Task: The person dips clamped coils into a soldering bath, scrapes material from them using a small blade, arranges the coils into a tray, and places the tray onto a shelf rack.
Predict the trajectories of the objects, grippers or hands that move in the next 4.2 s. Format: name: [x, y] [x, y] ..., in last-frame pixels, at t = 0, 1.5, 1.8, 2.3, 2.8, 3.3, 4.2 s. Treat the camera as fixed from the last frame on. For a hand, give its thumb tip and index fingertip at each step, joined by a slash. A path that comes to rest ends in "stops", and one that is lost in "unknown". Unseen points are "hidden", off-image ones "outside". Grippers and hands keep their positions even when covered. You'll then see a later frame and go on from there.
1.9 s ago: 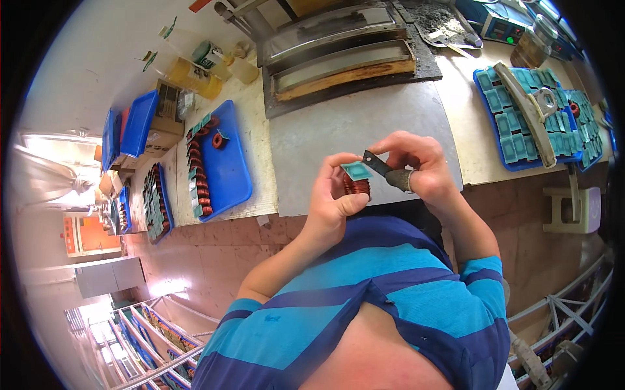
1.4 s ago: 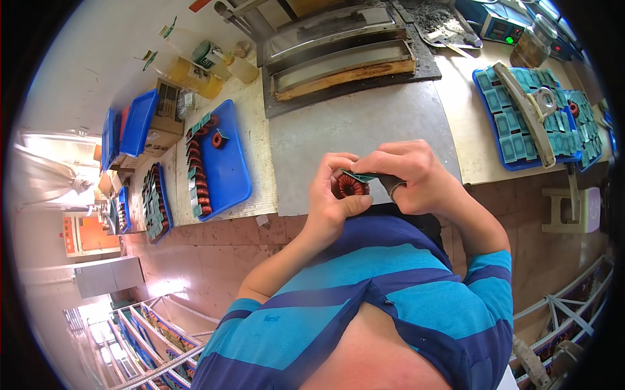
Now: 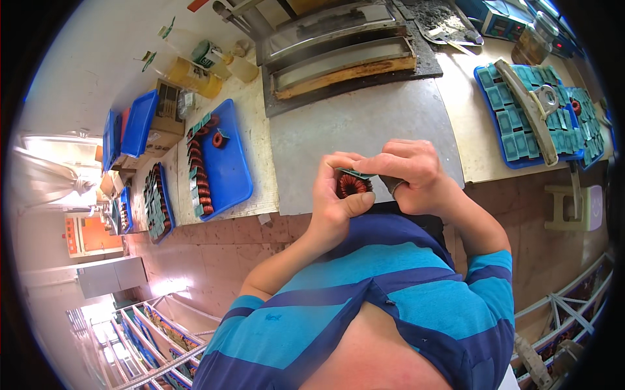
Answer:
copper coil with teal base: [353, 183] [348, 176] [348, 173] [364, 117] [384, 40] [383, 45] [381, 10]
left hand: [374, 196]/[354, 166] [369, 194]/[341, 146] [351, 181]/[340, 163] [359, 139]/[348, 132] [308, 169]/[308, 160] [289, 187]/[294, 180] [290, 185]/[295, 179]
right hand: [393, 175]/[362, 166] [425, 144]/[405, 131] [423, 140]/[404, 125] [374, 127]/[366, 109] [390, 44]/[378, 30] [396, 42]/[376, 35] [394, 2]/outside

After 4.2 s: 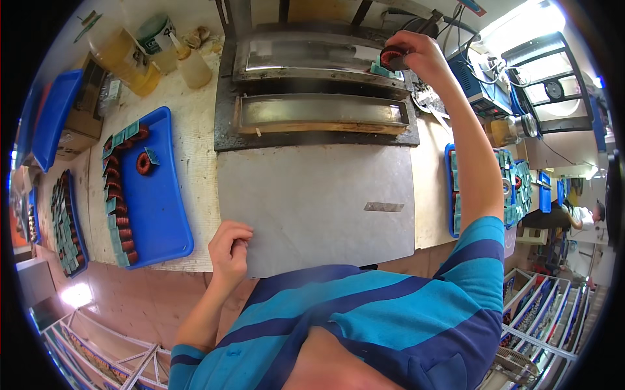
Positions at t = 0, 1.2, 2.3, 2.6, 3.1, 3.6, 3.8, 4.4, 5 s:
copper coil with teal base: [391, 59] [408, 60] [529, 203] [514, 184] hidden hidden hidden hidden hidden
left hand: [239, 241]/[247, 237] [238, 240]/[247, 234] [225, 239]/[234, 229] [234, 236]/[244, 229] [242, 234]/[251, 229] [261, 252]/[274, 244] [285, 256]/[301, 253] [292, 264]/[308, 260] [268, 269]/[277, 267]
right hand: [410, 59]/[390, 44] [426, 63]/[409, 43] [526, 205]/[526, 192] [519, 183]/[518, 177] [513, 184]/[509, 176] [523, 191]/[529, 182] [472, 236]/[478, 222] [364, 304]/[367, 303] [332, 302]/[335, 306]

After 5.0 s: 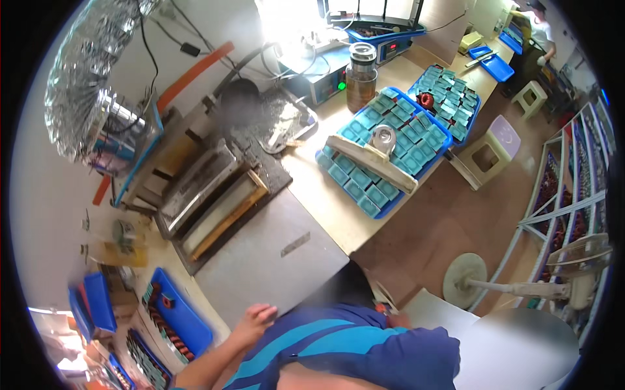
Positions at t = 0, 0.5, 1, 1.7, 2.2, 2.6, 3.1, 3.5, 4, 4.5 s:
left hand: [271, 325]/[275, 320] [270, 324]/[277, 318] [267, 320]/[273, 315] [260, 325]/[267, 317] [272, 324]/[284, 314] [281, 319]/[286, 314] [263, 327]/[270, 322] [161, 291]/[153, 273] [153, 290]/[151, 272] [155, 285]/[145, 272]
right hand: [384, 316]/[391, 316] [373, 296]/[380, 296] [376, 296]/[379, 295] [369, 276]/[361, 277] [377, 254]/[372, 249] [391, 250]/[383, 249] [389, 262]/[383, 254] [355, 265]/[345, 253] [354, 273]/[343, 262] [336, 284]/[318, 266]

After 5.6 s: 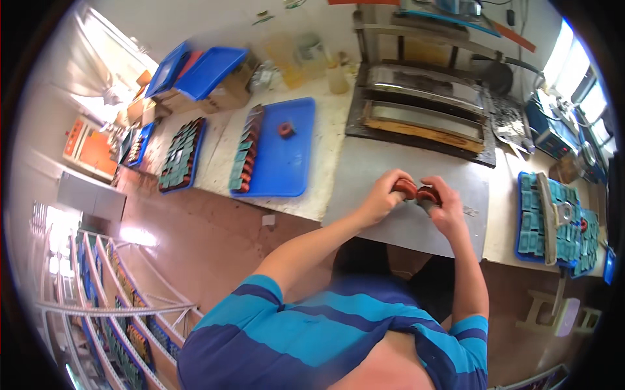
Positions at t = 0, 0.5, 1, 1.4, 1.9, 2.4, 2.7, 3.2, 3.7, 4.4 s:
long metal spring clamp: [555, 216] [555, 216] [555, 216] [555, 216] [555, 216] [555, 216] [555, 216] [555, 216] [553, 216] [573, 196]
copper coil with teal base: [286, 130] [286, 130] [276, 130] [280, 124] [361, 179] [371, 186] stops
copper coil with teal base: [239, 185] [239, 185] [239, 185] [239, 185] [239, 185] [239, 185] [261, 182] [299, 177] [338, 173] [332, 170]
left hand: [402, 194]/[408, 180] [389, 196]/[396, 182] [276, 138]/[275, 122] [287, 134]/[282, 121] [346, 186]/[360, 185] [356, 193]/[379, 176] [267, 193]/[277, 174] [223, 193]/[222, 184] [329, 176]/[328, 167] [326, 180]/[336, 167]
right hand: [429, 202]/[422, 183] [427, 205]/[419, 187] [444, 207]/[441, 182] [448, 214]/[446, 193] [448, 208]/[445, 187] [448, 209]/[445, 187] [462, 212]/[461, 190] [480, 215]/[481, 195] [568, 211]/[569, 206] [587, 201]/[592, 172]

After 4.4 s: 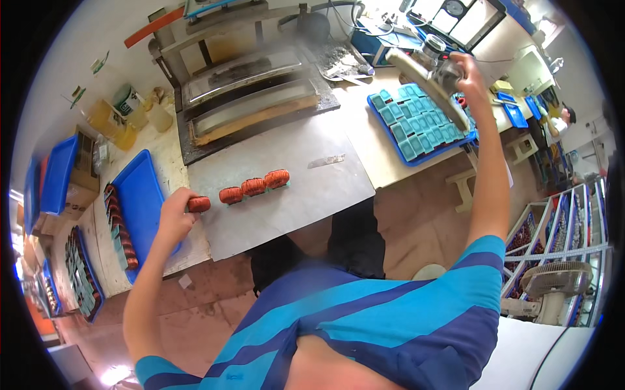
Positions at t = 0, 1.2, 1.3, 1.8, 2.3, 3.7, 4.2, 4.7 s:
long metal spring clamp: [437, 85] [234, 190] [230, 193] [233, 192] [239, 186] [259, 155] stops
copper coil with teal base: [277, 178] hidden hidden hidden [273, 176] [290, 147] stops
copper coil with teal base: [230, 195] [230, 195] [230, 195] [230, 195] [227, 193] [245, 168] stops
copper coil with teal base: [198, 204] hidden hidden [208, 200] [206, 202] [226, 178] stops
metal skimming spatula: [347, 77] [347, 77] [347, 77] [347, 77] [347, 77] [348, 75] [258, 57] [212, 79]
left hand: [197, 217]/[198, 200] [217, 207]/[205, 184] [213, 209]/[198, 181] [210, 218]/[202, 186] [210, 216]/[200, 184] [147, 202]/[147, 183] [152, 200]/[153, 184] [153, 199]/[154, 185]
right hand: [456, 80]/[448, 54] [251, 160]/[247, 149] [246, 164]/[243, 153] [244, 170]/[240, 160] [290, 175]/[261, 155] [361, 81]/[359, 77] [290, 47]/[282, 44] [225, 72]/[219, 71]

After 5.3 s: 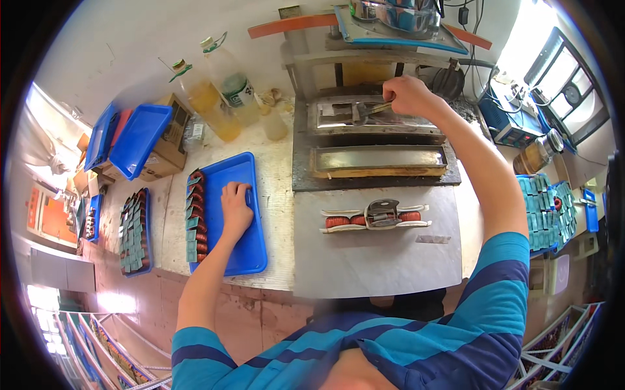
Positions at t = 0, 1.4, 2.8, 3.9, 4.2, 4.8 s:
long metal spring clamp: [379, 216] [379, 216] [377, 214] [387, 137] [386, 136] [389, 104]
copper coil with teal base: [358, 220] [358, 220] [359, 218] [366, 143] [366, 141] [366, 112]
copper coil with teal base: [336, 222] [336, 222] [337, 218] [343, 144] [343, 142] [343, 113]
metal skimming spatula: [369, 110] [446, 108] [476, 169] hidden hidden hidden
right hand: [394, 103]/[390, 100] [463, 109]/[459, 105] [399, 217]/[381, 190] [405, 126]/[391, 112] [406, 129]/[391, 115] [404, 97]/[391, 84]

